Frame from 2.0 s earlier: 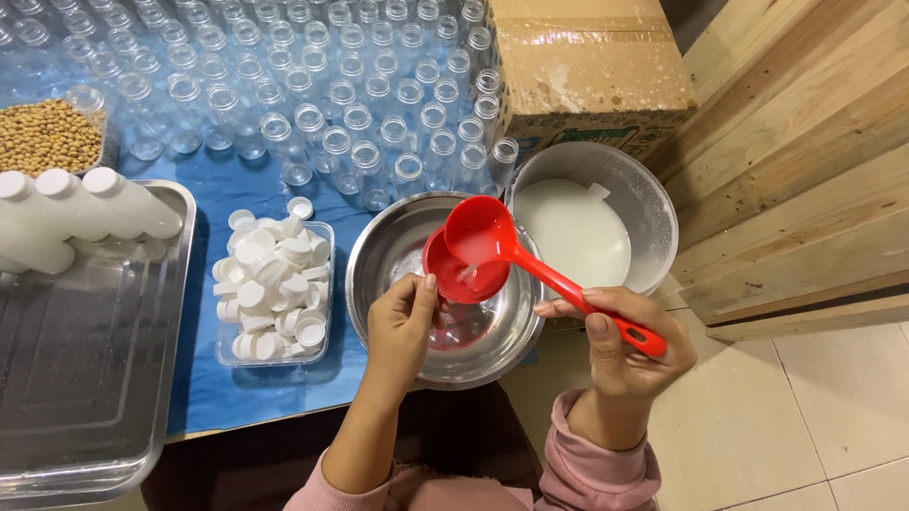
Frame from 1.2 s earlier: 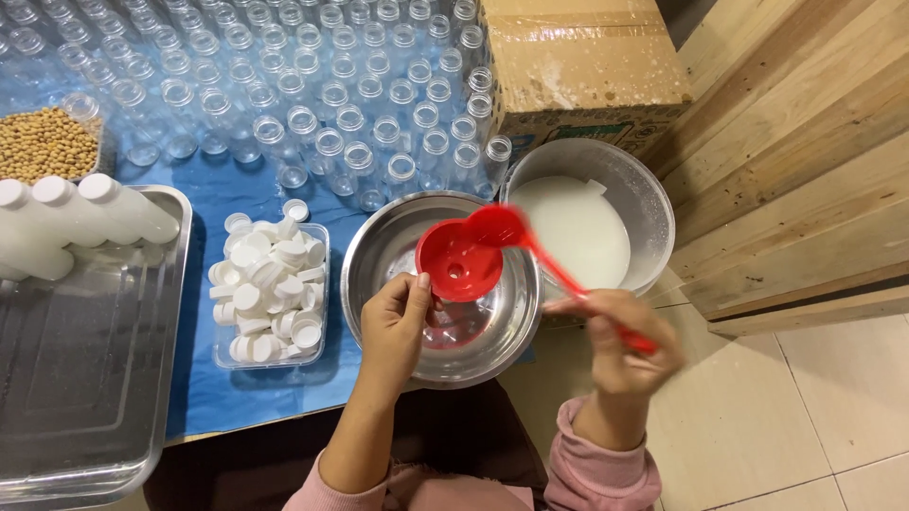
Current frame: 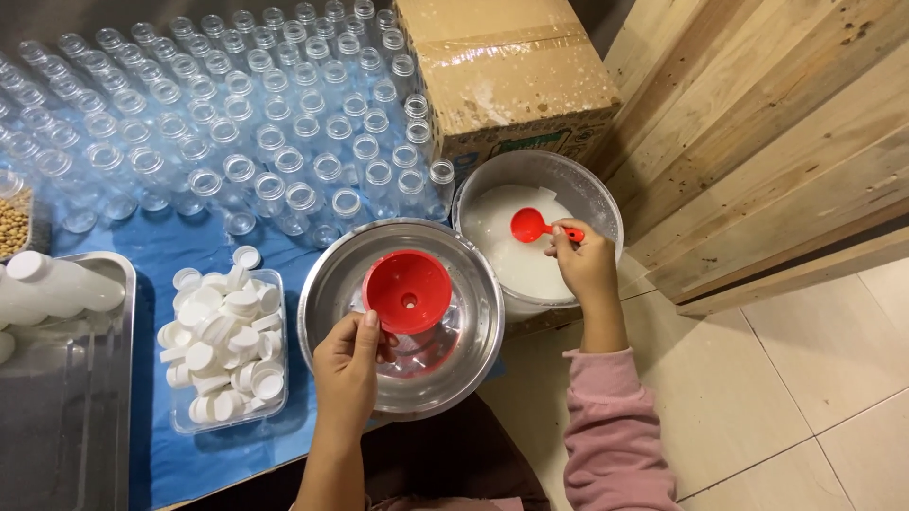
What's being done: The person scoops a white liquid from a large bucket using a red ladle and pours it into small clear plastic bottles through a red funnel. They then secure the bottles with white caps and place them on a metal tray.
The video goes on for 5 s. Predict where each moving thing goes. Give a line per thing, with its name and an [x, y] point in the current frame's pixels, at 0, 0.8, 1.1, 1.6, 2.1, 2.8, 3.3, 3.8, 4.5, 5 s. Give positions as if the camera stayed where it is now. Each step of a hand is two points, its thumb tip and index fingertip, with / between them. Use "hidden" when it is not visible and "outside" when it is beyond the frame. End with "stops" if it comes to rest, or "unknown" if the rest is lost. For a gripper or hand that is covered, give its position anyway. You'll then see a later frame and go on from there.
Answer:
red ladle: [547, 229] [552, 235] [541, 245] [467, 309] [450, 318] [450, 316] [469, 307] [547, 240] [540, 240] [538, 242]
right hand: [558, 229]/[551, 229] [581, 228]/[574, 230] [595, 240]/[583, 245] [524, 321]/[515, 316] [485, 352]/[487, 342] [489, 365]/[490, 349] [514, 363]/[513, 352] [553, 237]/[552, 238] [549, 240]/[545, 237] [568, 236]/[562, 235]

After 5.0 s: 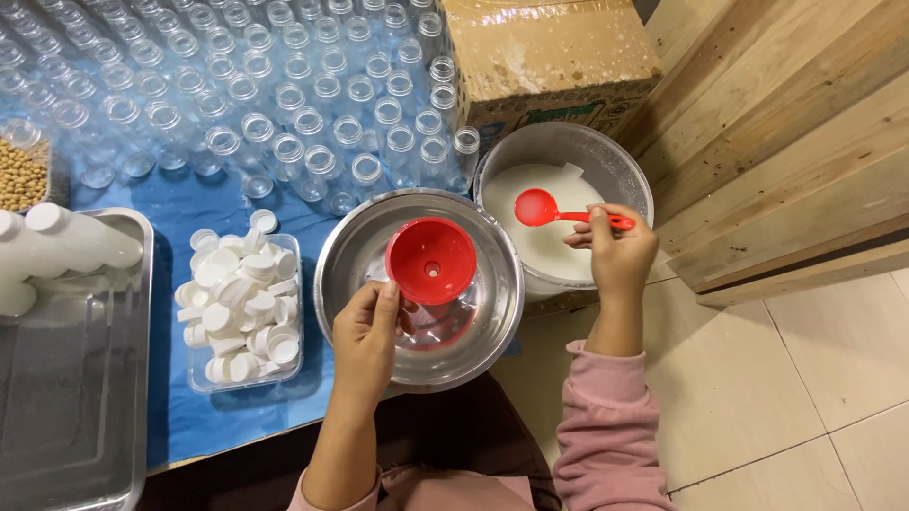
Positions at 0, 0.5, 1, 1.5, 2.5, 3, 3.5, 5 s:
red ladle: [564, 216] [550, 246] [480, 282] [478, 276] [473, 281] [484, 290] [568, 212] [493, 271]
right hand: [597, 210]/[590, 209] [621, 241]/[605, 241] [527, 306]/[526, 298] [522, 314]/[522, 300] [507, 334]/[500, 324] [520, 349]/[514, 336] [592, 219]/[588, 213] [547, 304]/[546, 290]

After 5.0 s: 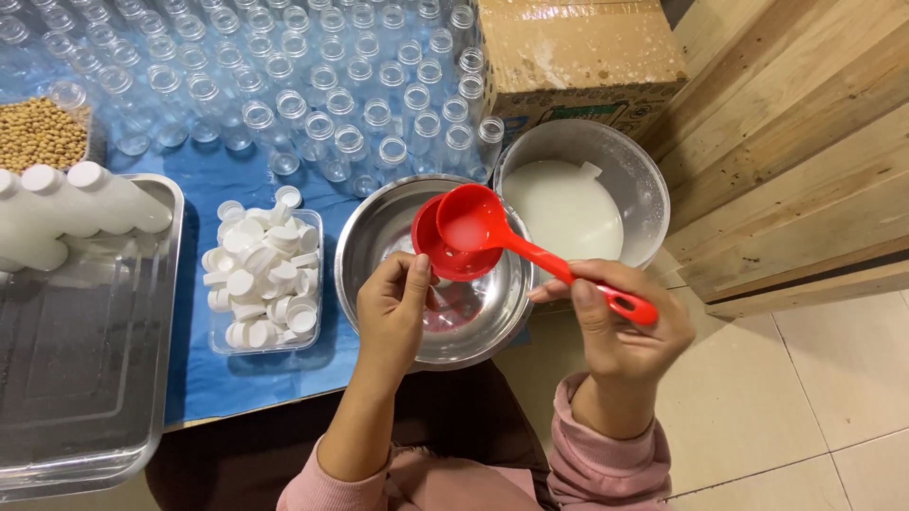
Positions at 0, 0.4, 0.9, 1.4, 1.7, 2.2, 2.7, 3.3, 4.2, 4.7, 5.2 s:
red ladle: [523, 247] [513, 256] [511, 263] [580, 227] [529, 230] [477, 237] [466, 247] stops
red funnel: [452, 246] [454, 239] [455, 234] [434, 190] [406, 208] [410, 223] stops
left hand: [423, 254]/[437, 281] [422, 252]/[436, 280] [421, 253]/[438, 280] [391, 220]/[409, 246] [384, 219]/[393, 246] [407, 232]/[411, 246] [345, 285]/[347, 274] [252, 351]/[232, 341] [235, 330]/[230, 322] [223, 340]/[208, 340] [378, 357]/[370, 362]
right hand: [574, 281]/[573, 268] [547, 302]/[546, 290] [549, 315]/[540, 308] [642, 301]/[638, 277] [546, 251]/[557, 250] [513, 267]/[510, 261] [538, 256]/[537, 243] [273, 328]/[267, 315] [263, 333]/[254, 326] [252, 351]/[246, 320] [398, 357]/[385, 336]

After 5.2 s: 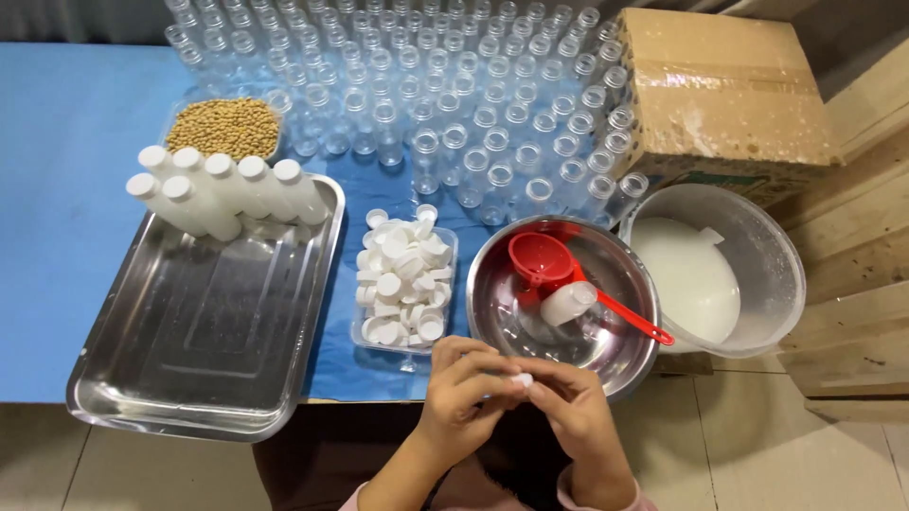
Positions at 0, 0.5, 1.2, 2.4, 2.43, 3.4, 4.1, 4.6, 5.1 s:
small clear plastic bottle: [568, 302] [568, 302] [565, 317] [555, 324] stops
white bottle cap: [521, 380] [611, 365] [631, 337] [580, 316] stops
left hand: [525, 384]/[520, 387] [607, 325]/[586, 270] [591, 327]/[578, 290] [576, 334]/[575, 307] [573, 334]/[576, 306] [575, 336]/[575, 301] [563, 334]/[574, 300] [571, 334]/[575, 300] [575, 331]/[577, 298]
right hand: [527, 387]/[512, 363] [614, 380]/[608, 339] [617, 345]/[631, 322] [584, 328]/[580, 325] [583, 327]/[580, 322] [565, 335]/[574, 326] [579, 328]/[569, 314] [568, 329]/[573, 330] [566, 323]/[578, 324]

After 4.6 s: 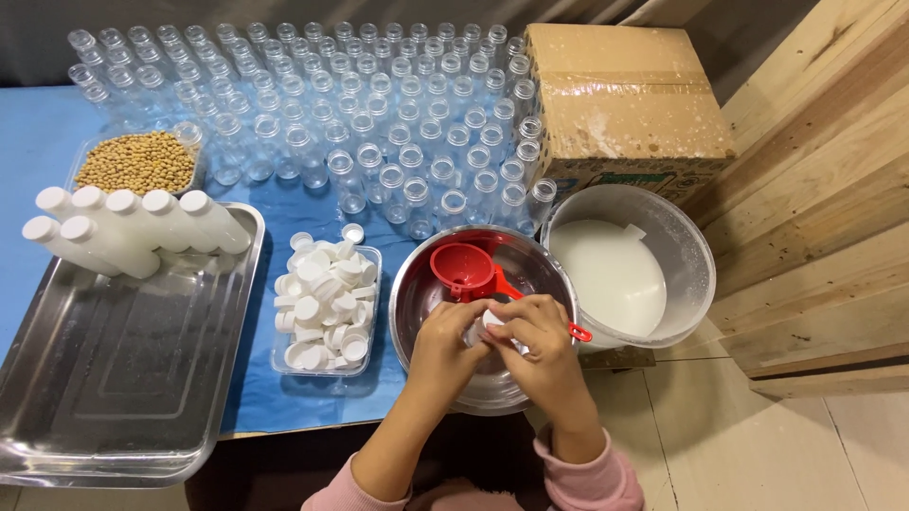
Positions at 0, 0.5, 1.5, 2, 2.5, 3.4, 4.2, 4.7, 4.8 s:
small clear plastic bottle: [477, 331] [479, 330] [479, 347] [487, 353] [496, 359] [174, 258] [150, 246] stops
white bottle cap: [493, 319] [494, 317] [482, 340] [491, 349] [500, 359] hidden [123, 223] stops
left hand: [494, 339]/[492, 305] [497, 336]/[494, 303] [505, 357]/[505, 324] [500, 326]/[492, 328] [520, 370]/[496, 360] [207, 282]/[188, 277] [167, 277]/[170, 287] [257, 231]/[267, 234] [293, 213]/[299, 211]
right hand: [483, 334]/[487, 335] [482, 329]/[492, 329] [465, 368]/[471, 318] [479, 311]/[508, 315] [475, 377]/[502, 340] [167, 269]/[139, 235] [144, 252]/[142, 219] [341, 146]/[330, 129] [361, 162]/[345, 128]

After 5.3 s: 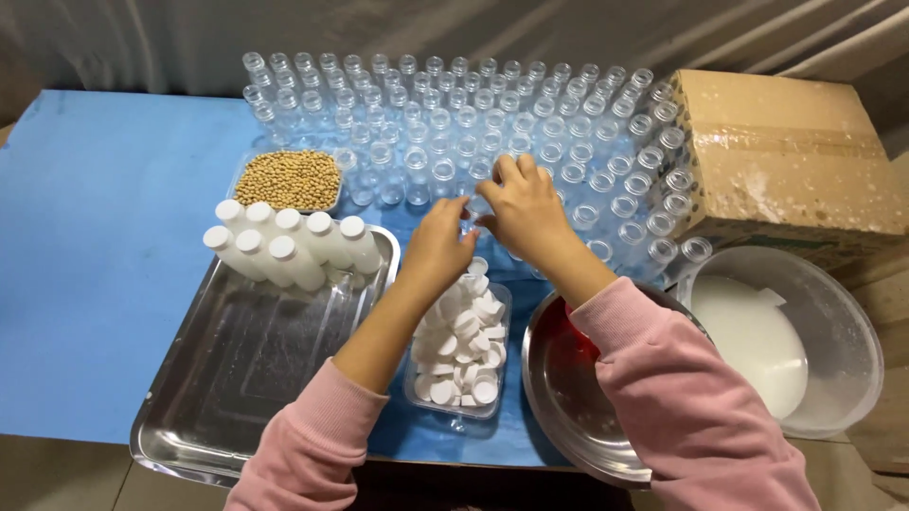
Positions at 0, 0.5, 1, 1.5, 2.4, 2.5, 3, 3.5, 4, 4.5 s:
red ladle: [579, 341] [579, 341] [579, 341] [579, 341] [654, 362] [652, 360] [715, 403] [681, 444] [663, 423] [680, 440]
red funnel: [602, 324] [602, 324] [602, 324] [602, 324] [602, 325] [601, 321] [612, 311] [698, 361] [676, 347] [681, 344]
small clear plastic bottle: [476, 213] [577, 295] [667, 400] [662, 384] [669, 391] stops
left hand: [474, 235]/[466, 200] [553, 326]/[567, 269] [648, 415]/[658, 372] [640, 404]/[637, 366] [607, 346]/[588, 379] [608, 342]/[589, 358] [600, 339]/[603, 363] [661, 372]/[661, 405] [646, 354]/[652, 383] [650, 349]/[654, 380]
right hand: [485, 220]/[484, 194] [564, 312]/[588, 274] [661, 409]/[668, 378] [645, 390]/[665, 362] [668, 394]/[673, 358] [666, 394]/[659, 366] [737, 450]/[731, 417] [706, 482]/[690, 451] [680, 457]/[672, 435] [717, 496]/[691, 455]

